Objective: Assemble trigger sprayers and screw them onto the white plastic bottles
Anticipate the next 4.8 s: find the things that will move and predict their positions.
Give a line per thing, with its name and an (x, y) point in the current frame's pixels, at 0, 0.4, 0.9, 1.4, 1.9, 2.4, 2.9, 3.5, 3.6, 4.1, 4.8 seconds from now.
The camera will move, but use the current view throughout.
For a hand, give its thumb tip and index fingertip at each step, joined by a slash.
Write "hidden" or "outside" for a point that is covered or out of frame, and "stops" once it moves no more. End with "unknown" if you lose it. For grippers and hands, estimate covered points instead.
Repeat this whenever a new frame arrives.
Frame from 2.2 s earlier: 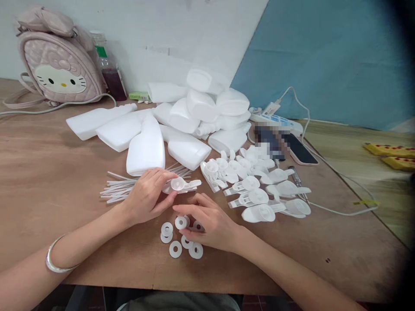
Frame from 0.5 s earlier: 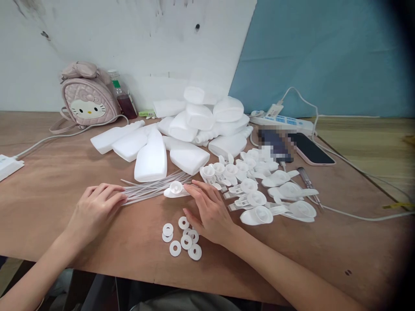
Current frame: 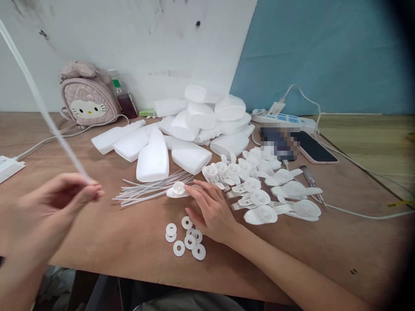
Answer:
white trigger sprayer head: (180, 190) (178, 190) (180, 189) (179, 190) (179, 189) (178, 191) (179, 191) (176, 188) (176, 188) (182, 191) (181, 205)
thin white dip tube: (44, 111) (134, 126) (114, 174) (104, 181) (109, 188) (113, 188) (143, 182) (154, 170) (154, 170) (171, 137) (161, 148)
white plastic bottle: (153, 158) (153, 158) (153, 158) (153, 158) (153, 158) (153, 158) (153, 158) (152, 155) (152, 156) (139, 150) (96, 140)
left hand: (91, 190)/(92, 189) (176, 174)/(169, 174) (179, 181)/(182, 185) (177, 183)/(182, 185) (175, 183)/(180, 185) (178, 182)/(180, 186) (179, 185)/(181, 187) (151, 160)/(138, 151) (153, 161)/(138, 154) (137, 152)/(113, 138) (73, 140)/(79, 138)
right hand: (191, 208)/(185, 189) (192, 208)/(183, 187) (192, 207)/(183, 186) (192, 207)/(183, 187) (191, 206)/(183, 187) (190, 207)/(182, 189) (191, 206)/(180, 187) (191, 206)/(180, 185) (191, 207)/(181, 185) (196, 198)/(185, 181) (192, 211)/(180, 191)

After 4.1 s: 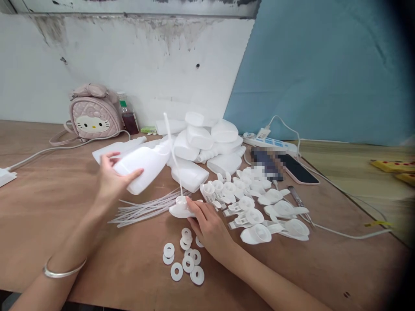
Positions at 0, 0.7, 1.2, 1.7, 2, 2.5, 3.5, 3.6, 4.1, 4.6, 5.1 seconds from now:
white trigger sprayer head: (182, 208) (181, 222) (185, 227) (185, 227) (185, 227) (191, 220) (204, 216) (201, 217) (210, 216) (207, 214) (213, 222)
thin white dip tube: (174, 155) (164, 165) (163, 177) (161, 177) (160, 178) (163, 177) (170, 193) (174, 200) hidden hidden hidden
white plastic bottle: (143, 166) (101, 153) (105, 156) (101, 156) (100, 156) (98, 157) (118, 168) (127, 174) (148, 184) (149, 184) (152, 186)
left hand: (141, 168)/(119, 153) (78, 153)/(84, 151) (83, 154)/(88, 156) (74, 156)/(81, 155) (73, 156)/(77, 153) (74, 156)/(76, 152) (97, 155)/(102, 152) (105, 157)/(110, 154) (127, 164)/(130, 162) (131, 166)/(133, 163) (132, 167)/(133, 162)
right hand: (195, 215)/(186, 197) (192, 229)/(180, 208) (189, 228)/(182, 211) (189, 230)/(181, 215) (189, 230)/(180, 215) (196, 223)/(186, 216) (210, 224)/(219, 222) (208, 226)/(216, 222) (205, 223)/(214, 206) (200, 220)/(210, 203) (201, 222)/(204, 213)

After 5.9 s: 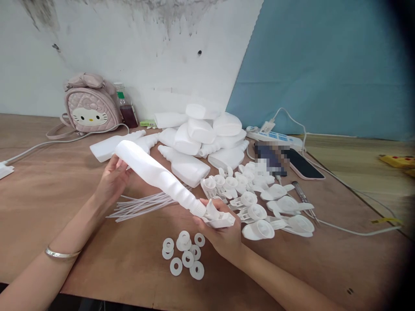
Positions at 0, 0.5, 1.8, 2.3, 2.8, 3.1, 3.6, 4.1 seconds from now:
white plastic bottle: (152, 174) (150, 176) (140, 182) (149, 180) (140, 184) (144, 184) (131, 179) (134, 172)
left hand: (126, 162)/(126, 154) (119, 160)/(127, 151) (102, 154)/(136, 155) (126, 169)/(134, 156) (114, 184)/(120, 158) (130, 182)/(124, 162) (101, 164)/(83, 168) (110, 179)/(108, 171)
right hand: (198, 218)/(201, 205) (198, 217)/(201, 205) (198, 219)/(199, 207) (199, 216)/(201, 206) (198, 223)/(199, 212) (198, 223)/(201, 211) (192, 228)/(189, 214) (199, 221)/(189, 210)

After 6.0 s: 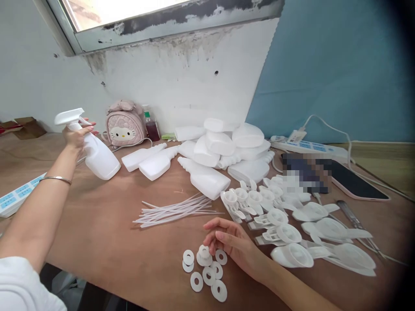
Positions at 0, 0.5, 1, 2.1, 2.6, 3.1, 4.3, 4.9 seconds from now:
white plastic bottle: hidden (101, 152) (111, 155) stops
white ring washer: (204, 251) (204, 251) (204, 251) (204, 251) (207, 255) (203, 251) (205, 239) (207, 241)

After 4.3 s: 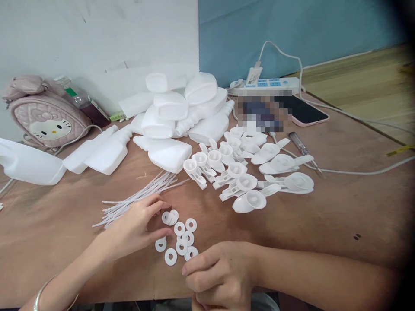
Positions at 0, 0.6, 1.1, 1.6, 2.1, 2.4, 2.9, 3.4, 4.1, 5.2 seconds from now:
white ring washer: (171, 217) (173, 218) (172, 221) (167, 220) (167, 218) (176, 177) (184, 160) (184, 159) (167, 205) hidden
white trigger sprayer head: (193, 171) (193, 171) (193, 171) (193, 171) (193, 171) (193, 171) (193, 171) (193, 171) (193, 171) (174, 195)
left hand: (169, 228)/(174, 211) (171, 222)/(182, 216) (168, 222)/(184, 221) (166, 225)/(177, 215) (162, 219)/(168, 219) (176, 180)/(182, 176) (188, 166)/(190, 162) (192, 167)/(192, 162) (167, 210)/(170, 208) (165, 206)/(163, 196)
right hand: (193, 305)/(207, 302) (197, 306)/(209, 302) (197, 300)/(208, 301) (194, 307)/(208, 302) (194, 297)/(207, 301) (198, 297)/(207, 299) (195, 297)/(209, 300) (196, 294)/(209, 300) (194, 288)/(204, 295) (196, 246)/(191, 222)

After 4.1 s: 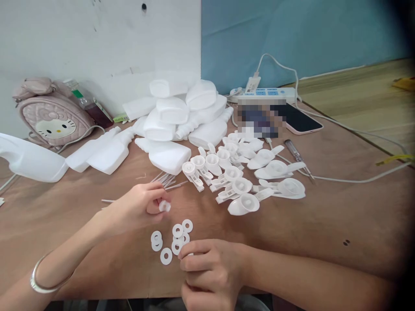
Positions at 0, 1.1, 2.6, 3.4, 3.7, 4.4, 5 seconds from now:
white ring washer: (165, 206) hidden hidden hidden hidden (166, 200) (174, 211)
white trigger sprayer head: (191, 173) (161, 198) (169, 207) (164, 200) (160, 201) (164, 206) (173, 209)
left hand: (164, 210)/(168, 208) (162, 205)/(161, 195) (170, 216)/(172, 207) (163, 202)/(164, 196) (164, 206)/(159, 213) (165, 207)/(167, 201) (174, 216)/(173, 213)
right hand: (187, 286)/(197, 292) (191, 244)/(186, 221) (177, 223)/(178, 195) (181, 206)/(175, 189) (171, 231)/(173, 186) (181, 219)/(166, 209) (189, 218)/(172, 212)

